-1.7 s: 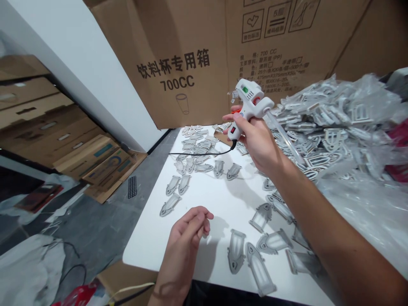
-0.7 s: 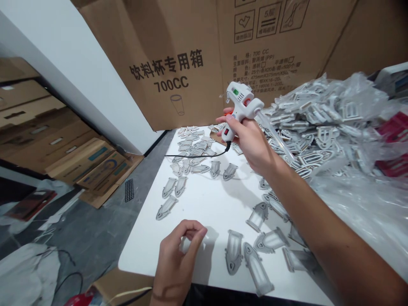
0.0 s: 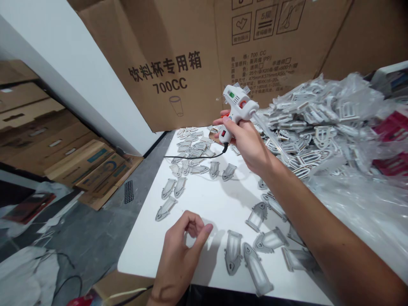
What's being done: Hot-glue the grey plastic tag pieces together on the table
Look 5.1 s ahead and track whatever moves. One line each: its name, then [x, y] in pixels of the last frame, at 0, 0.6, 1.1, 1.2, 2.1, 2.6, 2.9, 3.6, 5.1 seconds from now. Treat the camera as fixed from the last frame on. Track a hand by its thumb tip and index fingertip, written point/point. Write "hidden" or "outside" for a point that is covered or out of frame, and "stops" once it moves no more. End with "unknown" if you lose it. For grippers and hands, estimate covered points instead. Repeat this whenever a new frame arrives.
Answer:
white hot glue gun: [237, 106] [241, 103] [241, 104] [241, 104] [241, 104] [240, 103] [238, 105] [236, 106] [202, 212]
grey pointed plastic tag: [257, 216] [257, 216] [257, 216] [257, 216] [257, 216] [257, 216] [257, 216] [247, 207] [178, 226]
left hand: [208, 223]/[202, 233] [223, 181]/[226, 175] [223, 180]/[227, 183] [223, 178]/[225, 180] [205, 241]/[192, 261] [208, 241]/[205, 248] [218, 253]/[203, 272] [242, 210]/[245, 202] [172, 246]/[177, 241]
right hand: [222, 116]/[222, 115] [225, 111]/[226, 112] [224, 112]/[226, 112] [226, 112]/[226, 112] [223, 112]/[225, 114] [225, 114]/[225, 115] [223, 115]/[223, 116] [223, 116]/[223, 117] [211, 210]/[206, 215]

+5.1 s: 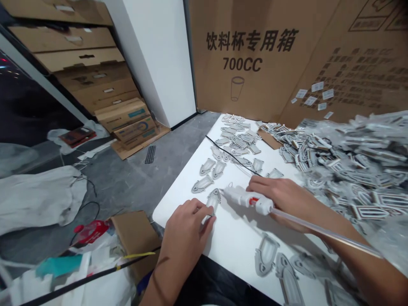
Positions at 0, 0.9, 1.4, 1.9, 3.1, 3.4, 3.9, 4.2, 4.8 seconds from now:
white hot glue gun: [249, 200] [285, 154] [258, 184] [251, 202] [248, 205] [249, 205] [250, 205] [239, 185] [228, 178]
grey pointed plastic tag: [213, 201] [219, 198] [222, 200] [220, 202] [219, 203] stops
left hand: [208, 217]/[212, 215] [219, 213]/[220, 209] [222, 214]/[224, 210] [217, 217]/[223, 213] [220, 219]/[222, 217] stops
right hand: [260, 202]/[253, 204] [275, 161]/[276, 165] [263, 191]/[265, 193] [268, 206]/[261, 208] [264, 207]/[262, 210] [262, 204]/[262, 210] [265, 206]/[265, 212] [255, 193]/[260, 201] [241, 185]/[248, 187]

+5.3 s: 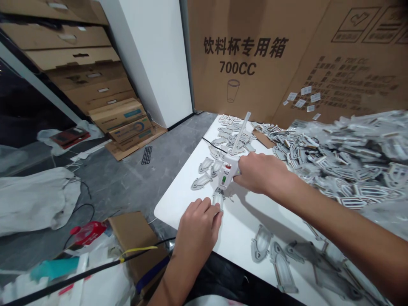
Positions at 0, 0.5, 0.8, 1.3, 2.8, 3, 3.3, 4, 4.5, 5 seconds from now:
white hot glue gun: [228, 170] [262, 141] [272, 138] [257, 162] [234, 191] [234, 190] [234, 190] [235, 189] [234, 188] [230, 186]
grey pointed plastic tag: [218, 200] [216, 200] [223, 207] [212, 202] stops
left hand: [217, 212]/[219, 213] [217, 214]/[222, 214] [215, 213]/[224, 189] [213, 211]/[213, 193] [213, 213]/[219, 204] stops
right hand: [238, 176]/[243, 172] [256, 157]/[264, 163] [267, 152]/[283, 164] [260, 172]/[270, 180] [240, 198]/[250, 203] [240, 199]/[247, 204] [241, 197]/[242, 203] [239, 197]/[241, 203] [239, 198]/[245, 209] [234, 195]/[253, 206]

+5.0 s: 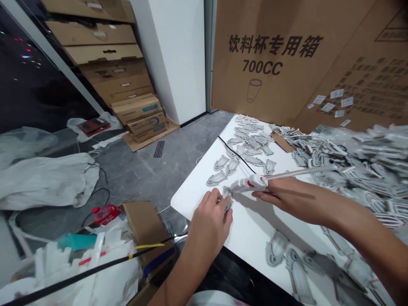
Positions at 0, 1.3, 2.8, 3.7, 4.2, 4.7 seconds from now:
white hot glue gun: [249, 184] [251, 182] [257, 132] [403, 128] outside [356, 106]
grey pointed plastic tag: [227, 199] [229, 198] [225, 199] [235, 186] [229, 164] [227, 167]
grey pointed plastic tag: [277, 248] [277, 248] [277, 248] [277, 248] [277, 248] [271, 233]
left hand: [227, 209]/[232, 203] [227, 210]/[232, 205] [228, 208]/[233, 203] [252, 192]/[257, 187] [253, 174]/[254, 165] [277, 243]/[284, 226]
right hand: [254, 193]/[272, 206] [255, 193]/[269, 205] [253, 140]/[268, 153] [376, 128]/[359, 135] [390, 105]/[362, 112] [337, 120]/[326, 121]

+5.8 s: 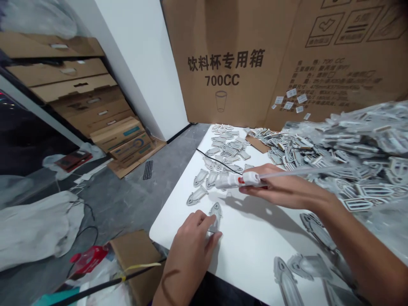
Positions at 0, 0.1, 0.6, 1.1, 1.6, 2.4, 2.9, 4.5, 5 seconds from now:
white hot glue gun: [239, 180] [236, 185] [228, 198] [227, 199] [227, 200] [226, 198] [227, 198] [220, 166] [250, 142]
right hand: [242, 189]/[252, 194] [240, 194]/[246, 200] [235, 205]/[239, 212] [237, 205]/[243, 212] [237, 205]/[242, 214] [229, 206]/[240, 217] [235, 205]/[237, 212] [213, 175]/[225, 181] [240, 151]/[247, 167]

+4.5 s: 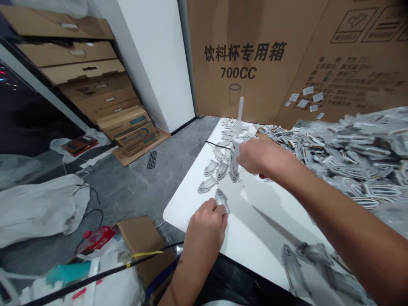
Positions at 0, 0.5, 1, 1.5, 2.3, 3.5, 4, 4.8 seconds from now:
white hot glue gun: [236, 155] [271, 132] [333, 107] [283, 136] [252, 194] [249, 192] [249, 190] [248, 188]
grey pointed plastic tag: [222, 201] [222, 202] [241, 195] [230, 199] [226, 200] stops
left hand: [221, 215]/[224, 214] [222, 215]/[225, 214] [246, 216]/[249, 202] [235, 206]/[234, 195] [226, 213]/[230, 202] [225, 214]/[231, 206] stops
right hand: [229, 163]/[240, 169] [261, 141]/[264, 157] [317, 118]/[305, 128] [276, 147]/[275, 153] [262, 198]/[257, 200] [255, 194]/[266, 201] [253, 193]/[265, 201] [254, 194]/[253, 199]

